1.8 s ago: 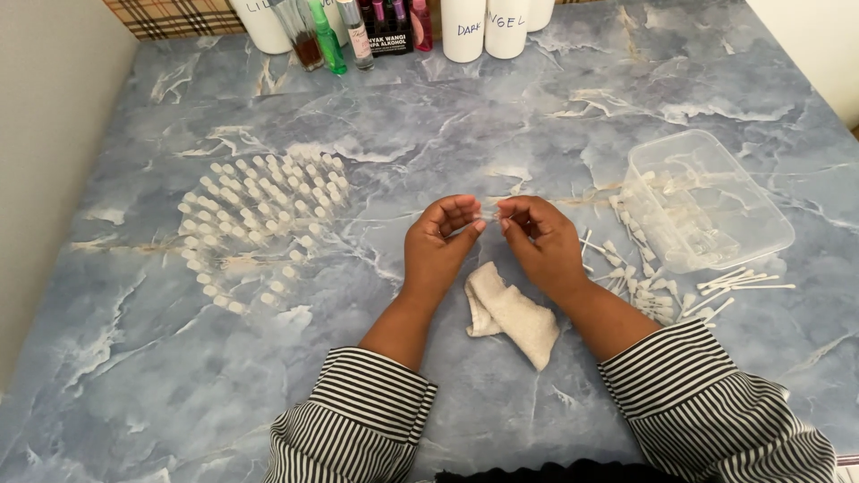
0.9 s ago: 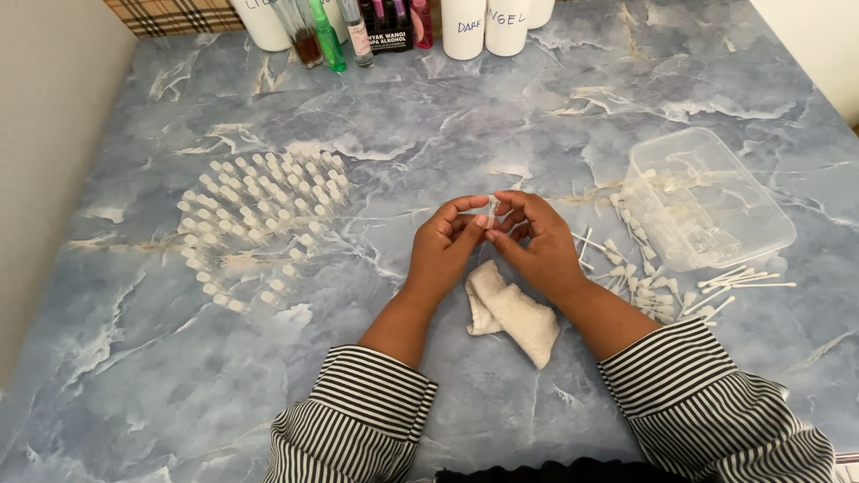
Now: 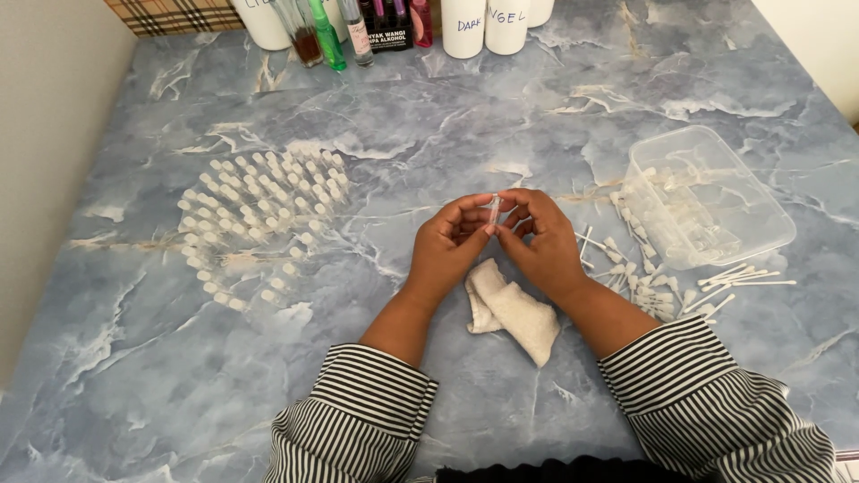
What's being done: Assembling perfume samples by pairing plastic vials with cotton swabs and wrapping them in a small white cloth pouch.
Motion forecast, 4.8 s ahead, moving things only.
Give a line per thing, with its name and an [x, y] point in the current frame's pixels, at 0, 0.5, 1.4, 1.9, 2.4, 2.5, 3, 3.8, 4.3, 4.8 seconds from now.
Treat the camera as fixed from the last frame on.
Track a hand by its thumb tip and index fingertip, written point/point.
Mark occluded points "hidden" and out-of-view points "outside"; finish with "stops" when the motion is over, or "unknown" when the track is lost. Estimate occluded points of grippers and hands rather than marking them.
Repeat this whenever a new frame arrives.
left hand: [492, 229]/[490, 195] [488, 225]/[488, 197] [487, 224]/[485, 190] [482, 217]/[471, 180] [494, 228]/[474, 183] [493, 225]/[476, 185] [488, 224]/[480, 186] stops

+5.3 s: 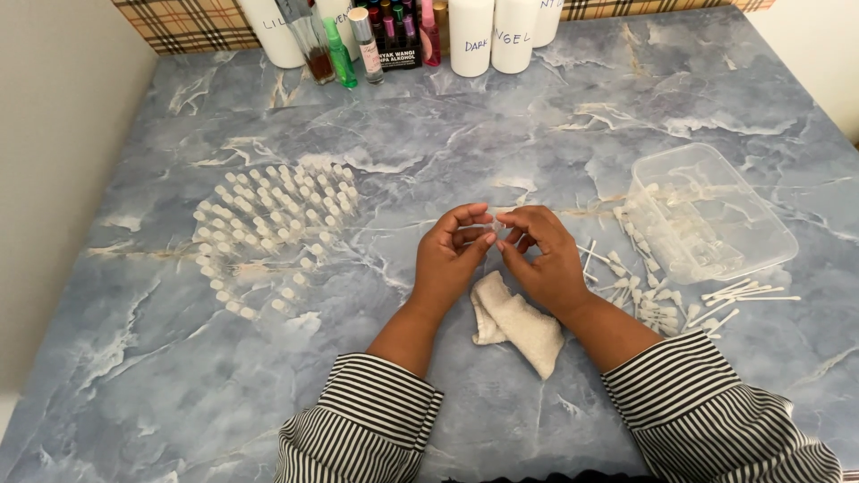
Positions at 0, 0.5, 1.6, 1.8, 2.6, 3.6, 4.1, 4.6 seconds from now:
left hand: [494, 238]/[483, 206] [494, 237]/[487, 207] [493, 237]/[486, 211] [498, 240]/[495, 222] [497, 236]/[494, 215] stops

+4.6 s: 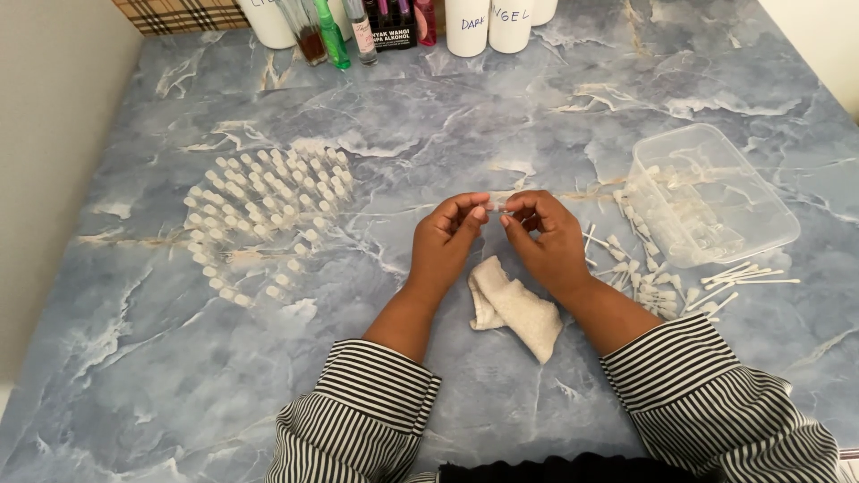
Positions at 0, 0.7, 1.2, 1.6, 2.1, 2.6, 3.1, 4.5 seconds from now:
left hand: [482, 210]/[487, 196] [491, 216]/[492, 199] [482, 205]/[492, 197] [484, 208]/[490, 200] [494, 217]/[491, 198] [497, 218]/[492, 200] [497, 217]/[492, 200] [494, 224]/[489, 200]
right hand: [505, 215]/[508, 207] [501, 219]/[508, 193] [496, 222]/[505, 192] [497, 220]/[502, 191] [499, 223]/[501, 190] [504, 224]/[502, 191] [506, 221]/[504, 192] [502, 220]/[509, 208]

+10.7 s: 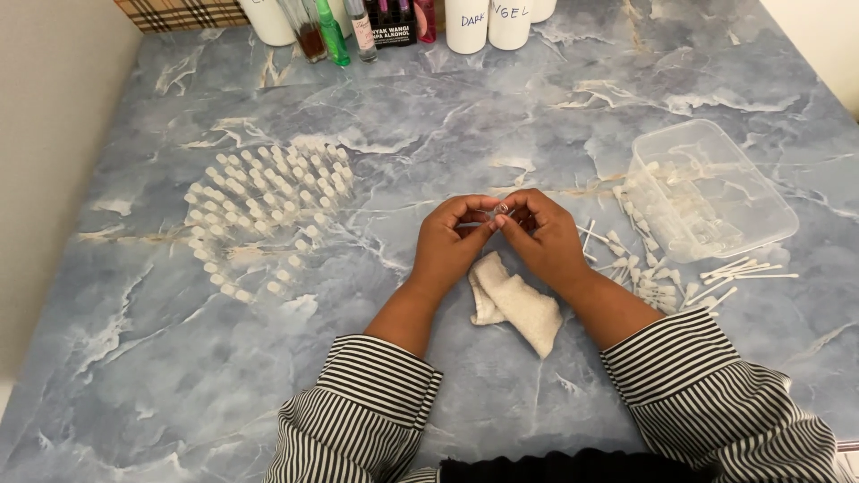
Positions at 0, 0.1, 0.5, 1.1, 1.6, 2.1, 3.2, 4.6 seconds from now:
right hand: [499, 218]/[503, 209] [497, 218]/[501, 209] [505, 212]/[507, 201] [507, 214]/[503, 204] [509, 214]/[503, 204] [503, 217]/[503, 204] [507, 220]/[505, 209] [557, 194]/[555, 182]

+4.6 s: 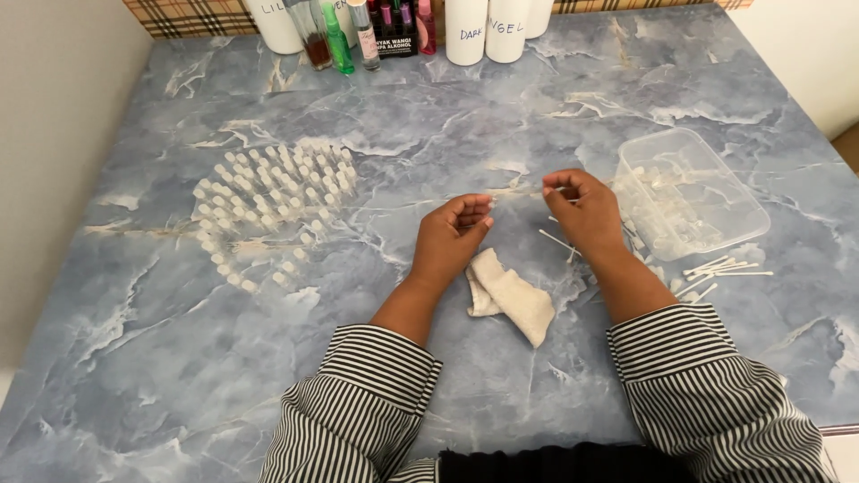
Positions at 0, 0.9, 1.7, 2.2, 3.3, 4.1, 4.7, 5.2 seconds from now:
small white cloth: [510, 297] [510, 297] [508, 288] [510, 227] [508, 230] [509, 237] [506, 237] [515, 241]
right hand: [550, 195]/[547, 183] [511, 222]/[509, 214] [497, 263]/[497, 258] [517, 201]/[522, 202] [503, 210]/[511, 199] [514, 201]/[507, 200] [505, 208]/[509, 196] [508, 210]/[511, 200]

